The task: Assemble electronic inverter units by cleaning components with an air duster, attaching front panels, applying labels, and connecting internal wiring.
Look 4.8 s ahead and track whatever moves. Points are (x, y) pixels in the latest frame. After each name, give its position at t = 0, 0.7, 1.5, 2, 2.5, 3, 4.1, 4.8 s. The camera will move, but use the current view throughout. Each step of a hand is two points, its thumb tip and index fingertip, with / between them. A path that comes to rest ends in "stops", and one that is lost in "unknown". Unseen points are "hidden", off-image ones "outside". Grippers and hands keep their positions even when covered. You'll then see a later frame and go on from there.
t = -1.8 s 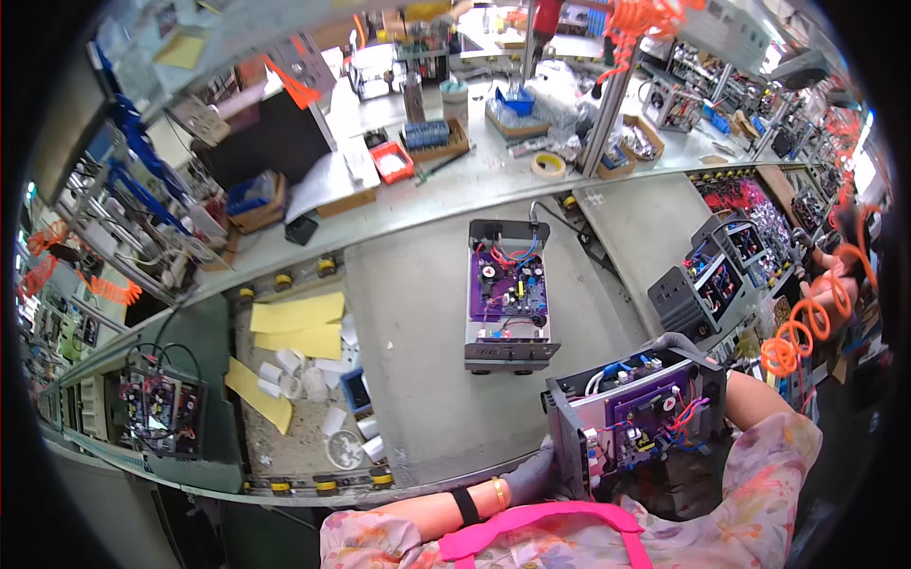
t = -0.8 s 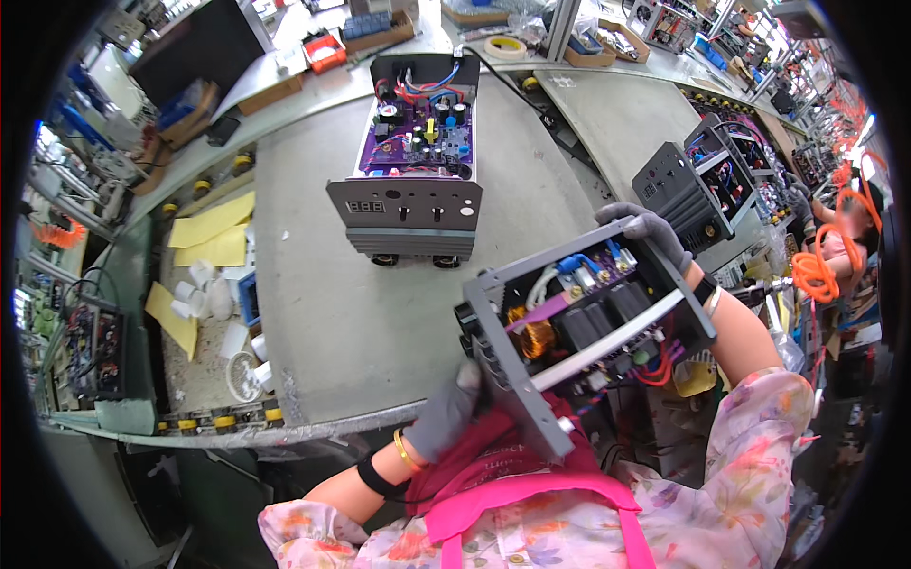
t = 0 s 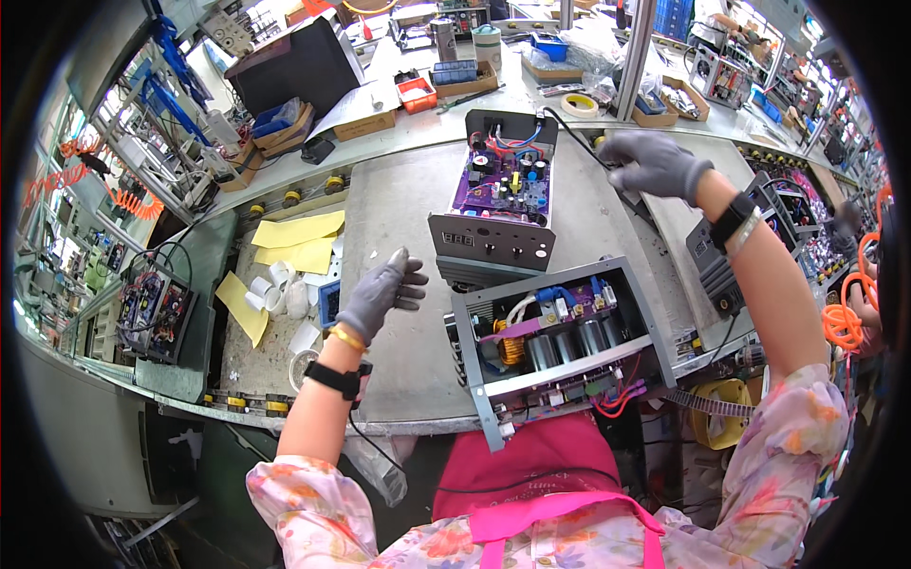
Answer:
open grey inverter unit with purple circuit board: (558, 346) (558, 346) (558, 346) (514, 338) (529, 343) (554, 350) (539, 364) (545, 350)
red squeeze bottle with nozzle: hidden hidden hidden (771, 489) (782, 498) (666, 279) (539, 302) (745, 330)
left hand: (401, 247)/(420, 266) (450, 271)/(441, 272) (407, 302)/(413, 286) (398, 368)/(414, 357) (415, 383)/(428, 364) (455, 378)/(455, 363) (458, 384)/(452, 366) (420, 382)/(453, 370)
right hand: (612, 175)/(604, 155) (531, 119)/(535, 109) (724, 309)/(714, 288) (777, 513)/(784, 514) (771, 493)/(783, 500) (690, 303)/(702, 223) (530, 314)/(528, 270) (786, 359)/(768, 312)

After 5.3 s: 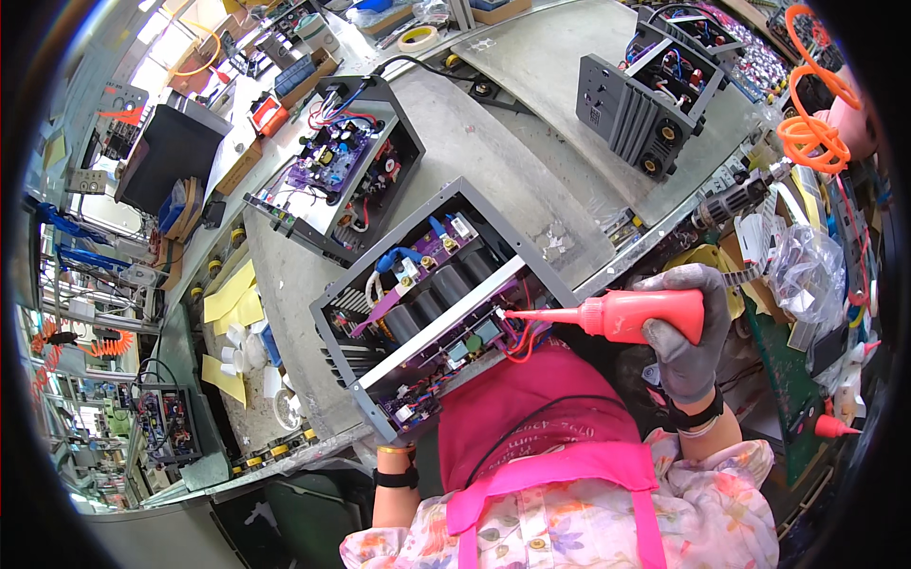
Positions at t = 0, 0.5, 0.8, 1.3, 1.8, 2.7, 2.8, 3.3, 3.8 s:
open grey inverter unit with purple circuit board: (434, 306) (435, 308) (437, 307) (448, 307) (448, 307) (440, 300) (431, 299) (423, 284) (423, 286)
red squeeze bottle with nozzle: (633, 316) (623, 328) (641, 339) (519, 401) (530, 407) (488, 441) (508, 423) (435, 383) (431, 371)
left hand: (373, 393)/(402, 368) (369, 388)/(401, 361) (369, 384)/(400, 361) (357, 383)/(411, 359) (372, 384)/(403, 365) (434, 423)/(406, 385) (390, 420)/(386, 378) (339, 401)/(354, 357) (341, 398)/(357, 356)
right hand: (643, 324)/(672, 282) (622, 347)/(662, 304) (653, 349)/(691, 301) (536, 408)/(550, 383) (553, 413)/(578, 382) (542, 457)/(544, 455) (538, 441)/(594, 432) (469, 421)/(449, 381) (444, 390)/(428, 345)

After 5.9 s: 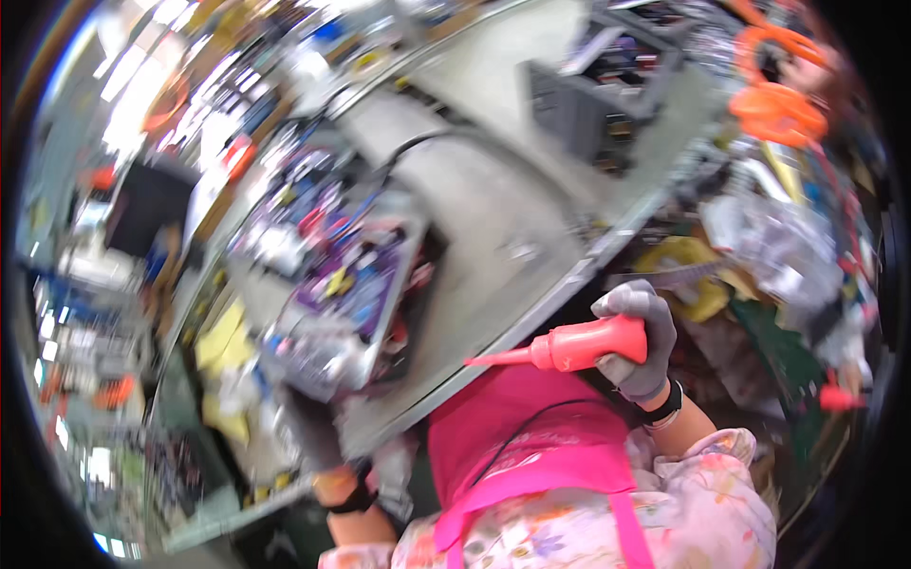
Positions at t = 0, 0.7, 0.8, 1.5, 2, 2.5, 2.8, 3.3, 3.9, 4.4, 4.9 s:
open grey inverter unit with purple circuit board: (349, 299) (366, 280) (366, 280) (366, 280) (386, 268) (413, 264) (429, 205) (410, 195) (397, 202) stops
open grey inverter unit with purple circuit board: (292, 206) (292, 206) (292, 206) (297, 205) (309, 198) (307, 226) (299, 304) (304, 322) (293, 283) stops
red squeeze bottle with nozzle: (584, 344) (779, 331) (780, 331) (794, 344) stops
left hand: (307, 379)/(289, 358) (245, 350)/(274, 338) (234, 344)/(258, 335) (274, 274)/(303, 271) (276, 265)/(313, 266) (285, 304)/(305, 287) (338, 381)/(348, 363) (393, 395)/(401, 378) (387, 371)/(389, 356) (372, 335)/(375, 311) (347, 317)/(341, 315)
right hand: (594, 355)/(618, 304) (801, 321)/(801, 319) (803, 326)/(803, 325) (544, 366)/(542, 342) (407, 407)/(421, 373) (466, 376)/(471, 338) (503, 281)/(509, 244) (483, 234)/(500, 178) (465, 228)/(450, 201) (439, 248)/(410, 222) (634, 243)/(638, 230)

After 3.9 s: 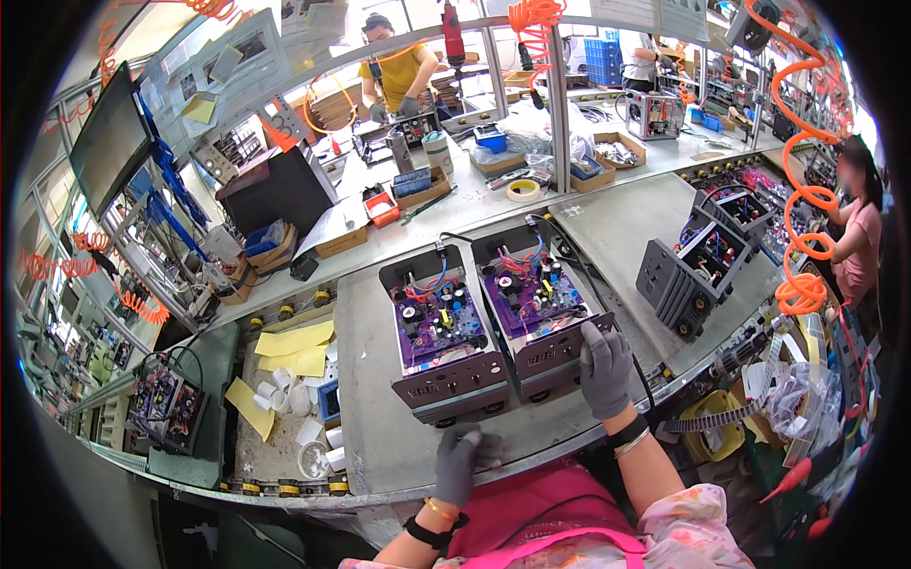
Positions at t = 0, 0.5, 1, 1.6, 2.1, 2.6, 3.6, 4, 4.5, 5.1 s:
white and red front panel label: hidden hidden hidden hidden (604, 411) (539, 425) (538, 427) (529, 428) (535, 425) (565, 417)
left hand: (474, 434)/(478, 424) (486, 399)/(501, 381) (472, 378)/(477, 373) (458, 386)/(466, 377) (451, 395)/(465, 381) (528, 423)/(548, 420) (530, 433)/(545, 430) (523, 443)/(540, 432) (526, 445)/(540, 439) (494, 453)/(502, 446)
right hand: (586, 344)/(588, 322) (566, 352)/(557, 327) (690, 381)/(696, 371) (744, 398)/(746, 397) (648, 412)/(651, 390) (558, 449)/(550, 419) (558, 456)/(551, 427) (558, 458)/(542, 441) (560, 461)/(548, 440) (609, 405)/(599, 402)

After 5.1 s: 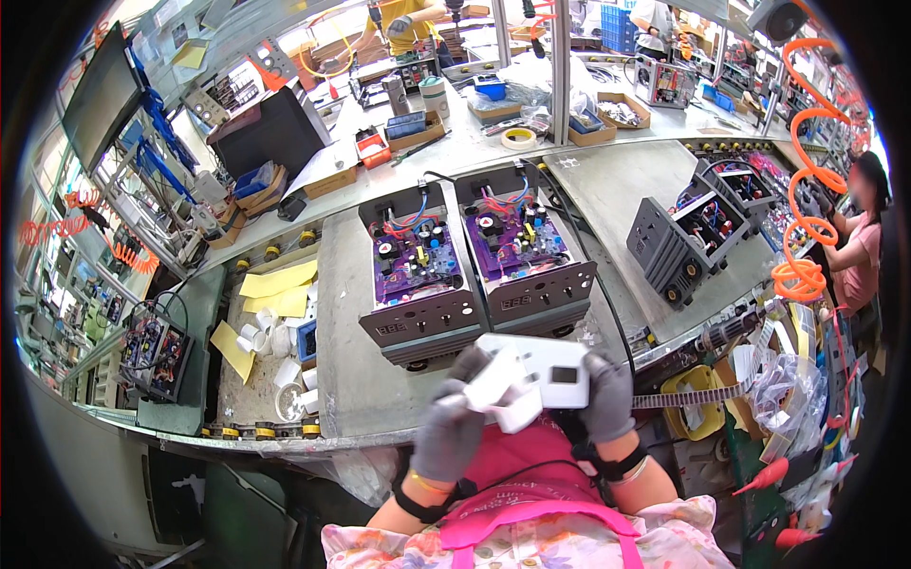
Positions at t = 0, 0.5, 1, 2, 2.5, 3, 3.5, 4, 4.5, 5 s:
white and red front panel label: (538, 370) (541, 368) (553, 333) (545, 297) (544, 297) (544, 296) (544, 296) (537, 295) stops
white label backing paper: (501, 391) (577, 419) hidden hidden hidden hidden hidden hidden hidden hidden
left hand: (460, 401)/(469, 394) (578, 410)/(553, 388) (501, 360)/(507, 355) (500, 321)/(502, 325) (501, 319)/(500, 334) (496, 316)/(499, 333) (492, 313)/(482, 339) (485, 317)/(464, 331) (485, 387)/(487, 371) (487, 400)/(493, 393)
right hand: (587, 363)/(576, 359) (594, 369)/(586, 356) (599, 324)/(588, 323) (590, 284)/(585, 286) (592, 283)/(588, 287) (587, 284)/(583, 285) (584, 280)/(582, 283) (587, 298)/(608, 305) (725, 375)/(740, 363) (725, 355)/(746, 342)

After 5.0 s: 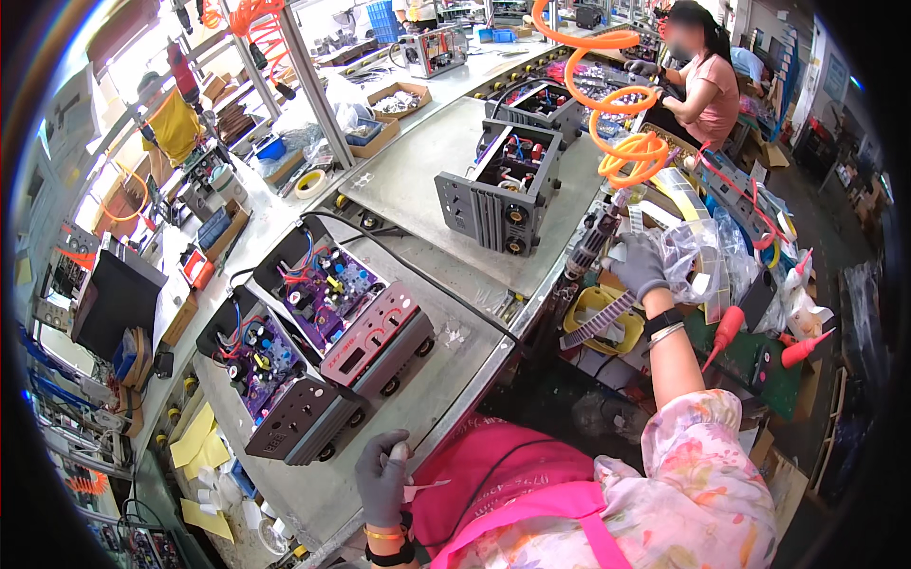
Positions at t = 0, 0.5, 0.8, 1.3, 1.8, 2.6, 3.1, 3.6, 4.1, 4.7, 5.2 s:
white and red front panel label: hidden hidden hidden hidden (625, 254) (625, 254) (625, 253) (438, 431) (385, 451) (370, 459) (368, 463)
left hand: (400, 450)/(402, 439) (403, 454)/(405, 444) (405, 456)/(406, 447) (407, 457)/(410, 449) (416, 460)/(418, 451) (439, 462)/(439, 450) (441, 463)/(442, 451) (431, 448)/(448, 433) (392, 450)/(407, 447) (375, 449)/(390, 445) (371, 453)/(383, 446)
right hand: (607, 263)/(621, 238) (621, 270)/(635, 235) (642, 246)/(649, 234) (621, 275)/(630, 253) (629, 293)/(634, 262) (627, 280)/(627, 265) (630, 267)/(627, 256) (475, 437)/(454, 422) (429, 467)/(394, 447) (395, 475)/(368, 463) (391, 478)/(364, 467)

